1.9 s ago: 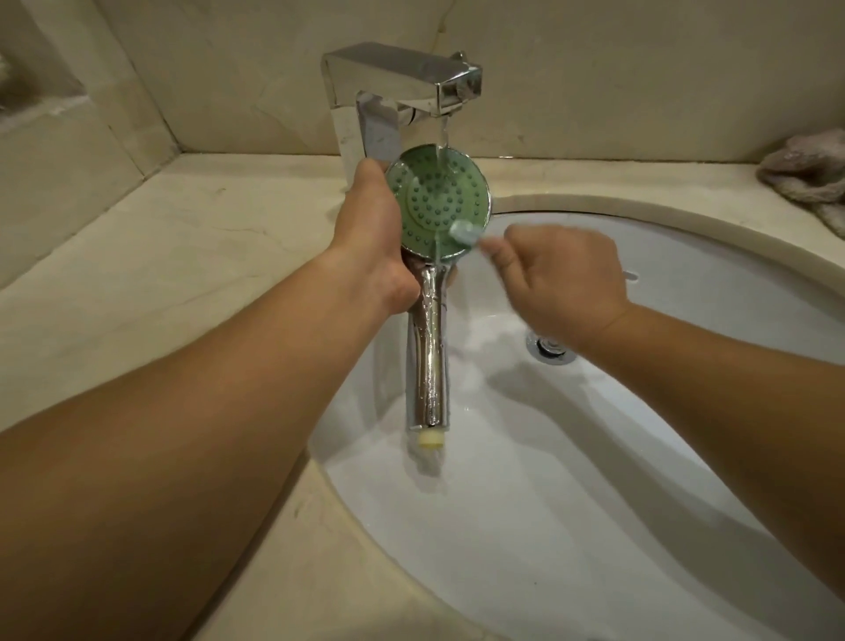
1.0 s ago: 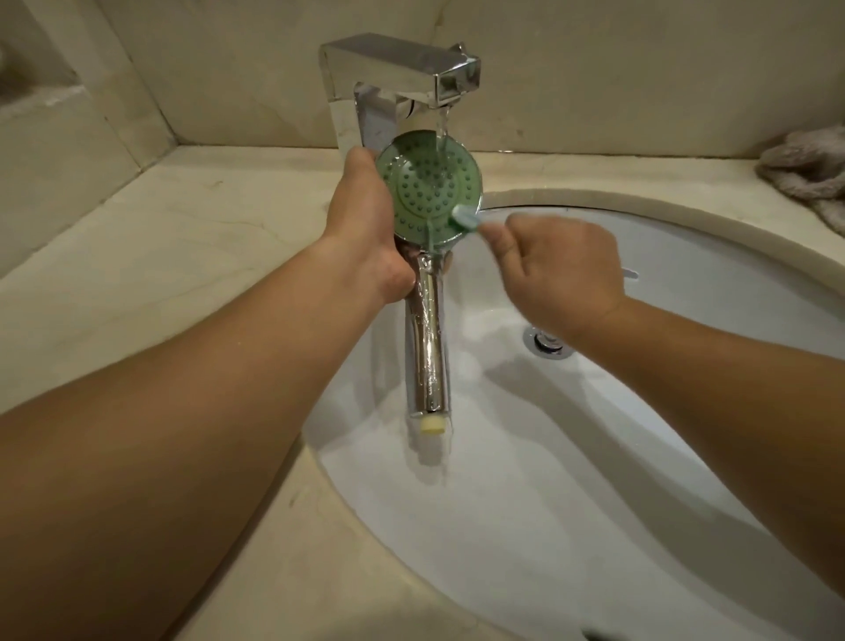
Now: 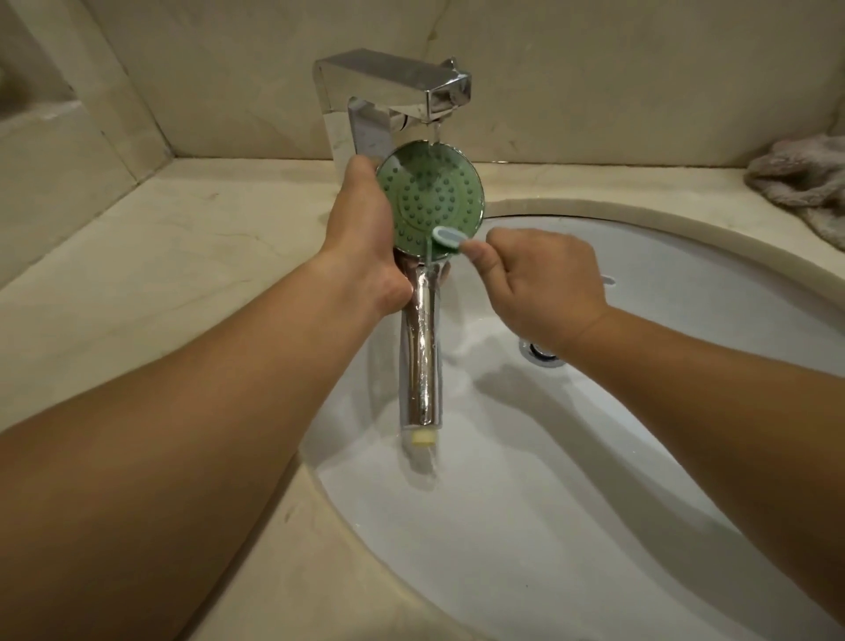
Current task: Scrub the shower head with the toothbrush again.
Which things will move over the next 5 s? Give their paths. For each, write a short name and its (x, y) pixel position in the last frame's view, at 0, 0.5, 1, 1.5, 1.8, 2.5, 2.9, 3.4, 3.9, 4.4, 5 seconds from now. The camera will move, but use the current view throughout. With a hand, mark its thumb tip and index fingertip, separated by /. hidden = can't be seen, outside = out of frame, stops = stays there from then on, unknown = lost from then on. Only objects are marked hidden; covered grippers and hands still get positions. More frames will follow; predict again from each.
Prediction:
chrome shower head with green face: (425, 227) (425, 230) (429, 237) (432, 240) (434, 241) (438, 244) (436, 236) (430, 231) (421, 226) (419, 226) (432, 229)
white toothbrush with green bristles: (452, 239) (464, 203) (481, 173) (466, 167) (441, 178) (437, 186) (452, 173) (458, 181) (463, 204) (454, 227) (470, 168)
left hand: (385, 159)/(437, 188) (385, 161)/(436, 186) (389, 161)/(437, 190) (393, 171)/(437, 185) (399, 171)/(445, 190) (405, 173)/(453, 189) (394, 174)/(437, 182) (386, 170)/(434, 183) (376, 167)/(420, 183) (375, 166)/(424, 178) (382, 161)/(431, 177)
right hand: (472, 224)/(509, 269) (484, 202)/(509, 249) (494, 180)/(514, 235) (476, 167)/(500, 229) (455, 173)/(486, 229) (446, 184)/(489, 228) (464, 179)/(503, 228) (464, 195)/(502, 239) (477, 209)/(510, 255) (469, 220)/(505, 260) (486, 176)/(514, 226)

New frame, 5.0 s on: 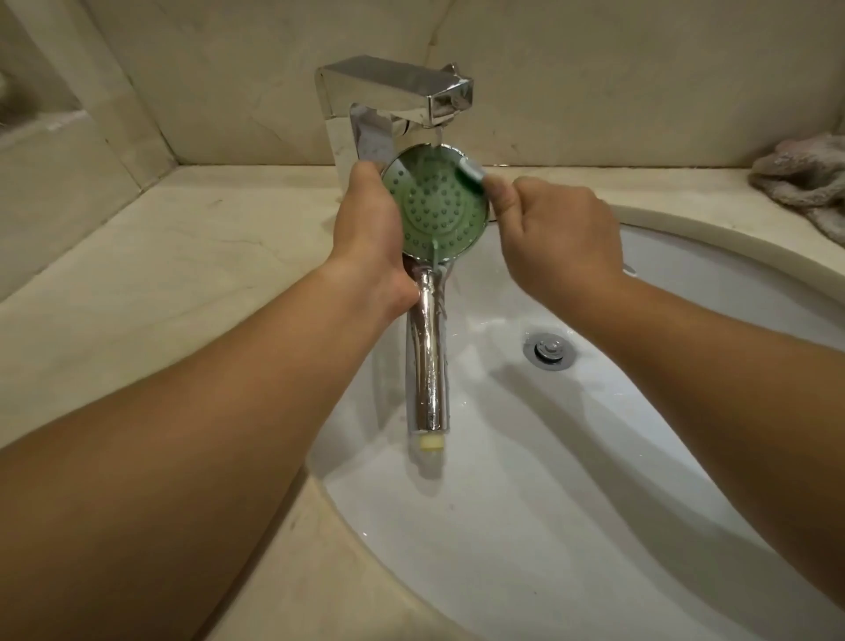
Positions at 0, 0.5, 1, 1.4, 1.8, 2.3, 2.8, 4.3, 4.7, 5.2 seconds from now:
chrome shower head with green face: (434, 233) (449, 241) (450, 241) (445, 244) (445, 217) (450, 219) (447, 245) (451, 246) (444, 265) (434, 261)
white toothbrush with green bristles: (473, 172) (474, 157) (451, 169) (433, 211) (441, 234) (463, 235) (441, 217) (444, 193) (428, 248) (423, 236)
left hand: (385, 166)/(433, 181) (405, 169)/(459, 194) (424, 175)/(473, 200) (418, 173)/(467, 196) (407, 175)/(460, 191) (414, 163)/(465, 198) (417, 166)/(462, 200) (420, 188)/(472, 201) (426, 174)/(469, 212) (414, 175)/(460, 203)
right hand: (488, 180)/(517, 229) (482, 158)/(508, 213) (454, 178)/(496, 224) (446, 211)/(494, 243) (454, 224)/(500, 252) (471, 222)/(516, 228) (444, 209)/(493, 226) (451, 181)/(500, 220) (435, 227)/(496, 253) (432, 216)/(491, 246)

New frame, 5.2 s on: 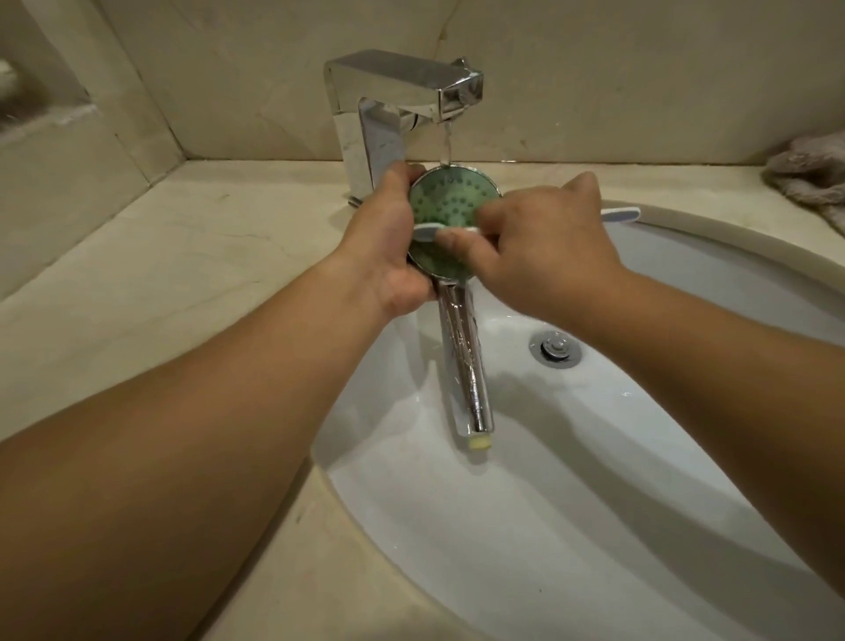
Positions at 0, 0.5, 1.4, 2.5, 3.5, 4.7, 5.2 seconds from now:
chrome shower head with green face: (441, 258) (442, 255) (439, 240) (452, 245) (453, 246) (442, 235) (443, 237)
white toothbrush with green bristles: (430, 231) (438, 237) (472, 230) (468, 162) (447, 179) (487, 206) (482, 214)
left hand: (422, 171)/(467, 199) (414, 167)/(458, 196) (400, 159)/(442, 187) (418, 169)/(457, 193) (426, 171)/(471, 195) (409, 146)/(449, 178) (407, 149)/(446, 178)
right hand: (440, 211)/(498, 242) (447, 218)/(509, 249) (483, 220)/(529, 265) (469, 157)/(514, 219) (447, 184)/(508, 224) (495, 213)/(534, 260) (492, 210)/(532, 259)

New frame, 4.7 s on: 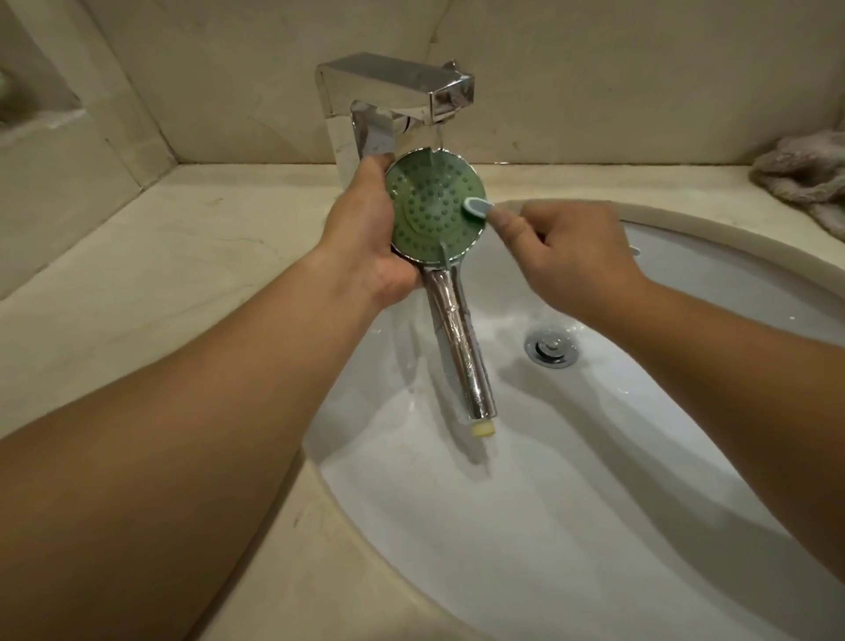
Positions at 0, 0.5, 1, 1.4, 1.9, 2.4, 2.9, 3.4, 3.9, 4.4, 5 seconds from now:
white toothbrush with green bristles: (481, 207) (475, 215) (449, 168) (443, 175) (438, 179) (463, 177) (462, 194) (469, 227) (461, 254) (460, 236) (469, 193)
left hand: (402, 148)/(443, 180) (400, 151)/(439, 180) (413, 167)/(460, 190) (418, 173)/(464, 193) (418, 171)/(464, 191) (410, 165)/(455, 188) (406, 160)/(445, 181) stops
right hand: (488, 214)/(528, 260) (485, 211)/(526, 259) (456, 161)/(509, 217) (447, 183)/(510, 219) (442, 184)/(508, 223) (463, 188)/(529, 232) (467, 201)/(528, 243) (478, 219)/(534, 262) (476, 231)/(529, 275) (477, 220)/(530, 265) (471, 198)/(521, 251)

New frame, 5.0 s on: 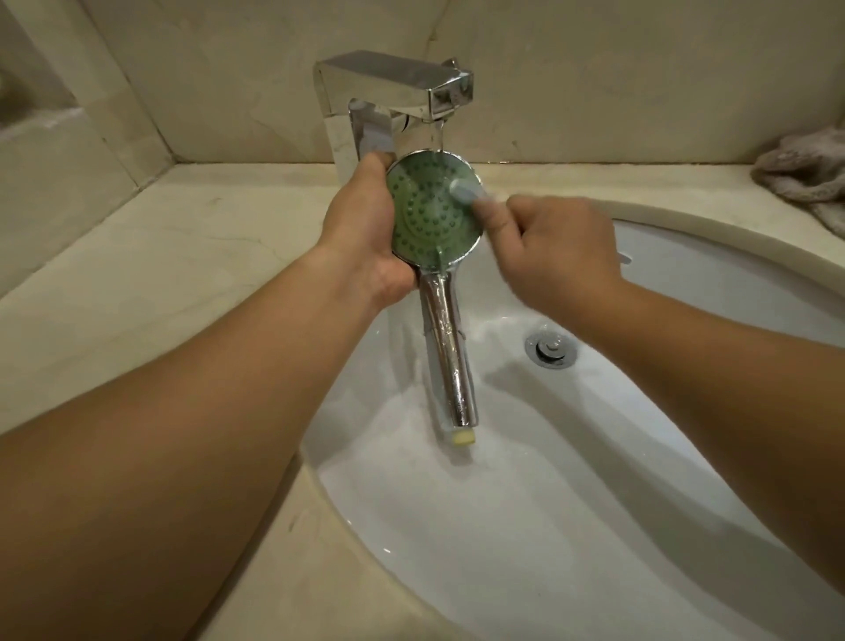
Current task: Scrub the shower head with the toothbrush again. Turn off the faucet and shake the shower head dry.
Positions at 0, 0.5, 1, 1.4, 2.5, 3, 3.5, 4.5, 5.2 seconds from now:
chrome shower head with green face: (434, 239) (441, 245) (446, 216) (448, 239) hidden (465, 253) (477, 260) (449, 264) (451, 253)
white toothbrush with green bristles: (469, 193) (458, 190) (424, 234) (448, 179) (510, 352) (565, 410) (565, 410) (565, 410) (550, 327)
left hand: (400, 155)/(439, 177) (406, 161)/(444, 182) (415, 175)/(464, 188) (407, 173)/(459, 181) unknown
right hand: (471, 197)/(521, 251) (468, 178)/(517, 235) (429, 218)/(494, 253) (451, 192)/(516, 235) (524, 352)/(528, 360) (519, 321)/(494, 329) (505, 352)/(504, 320) (491, 133)/(444, 80) (586, 334)/(580, 349)

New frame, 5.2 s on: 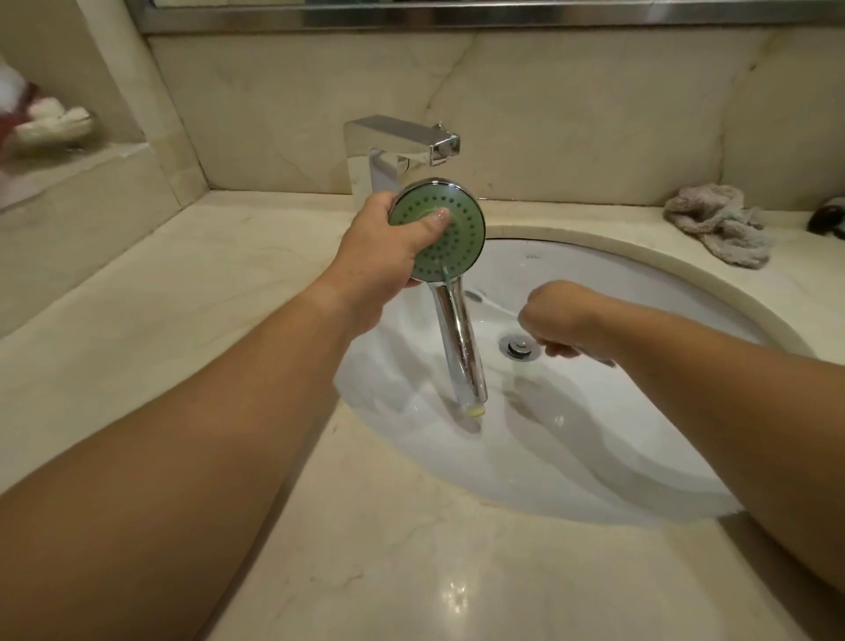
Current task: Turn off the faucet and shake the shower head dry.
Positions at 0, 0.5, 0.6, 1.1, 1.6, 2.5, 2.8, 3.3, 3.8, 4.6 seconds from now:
chrome shower head with green face: (444, 256) (475, 242) (483, 249) (531, 249) (529, 179) (566, 139) (559, 161) (584, 240) (571, 281) (567, 275)
white toothbrush with green bristles: (515, 315) (513, 285) (517, 284) (562, 274) (598, 275) (687, 236) (667, 291) (678, 314) (699, 324) (711, 310)
left hand: (444, 210)/(427, 202) (463, 209)/(431, 206) (481, 238)/(456, 220) (507, 292)/(534, 265) (531, 218)/(526, 204) (536, 188)/(532, 179) (523, 207)/(525, 205) (544, 260)/(540, 264) (536, 269)/(525, 268) (536, 280)/(518, 284)
right hand: (543, 325)/(539, 336) (461, 320)/(483, 305) (468, 320)/(488, 305) (509, 296)/(521, 283) (609, 297)/(588, 285) (708, 256)/(680, 237) (693, 309)/(664, 289) (704, 331)/(673, 314) (729, 348)/(702, 337) (737, 330)/(707, 320)

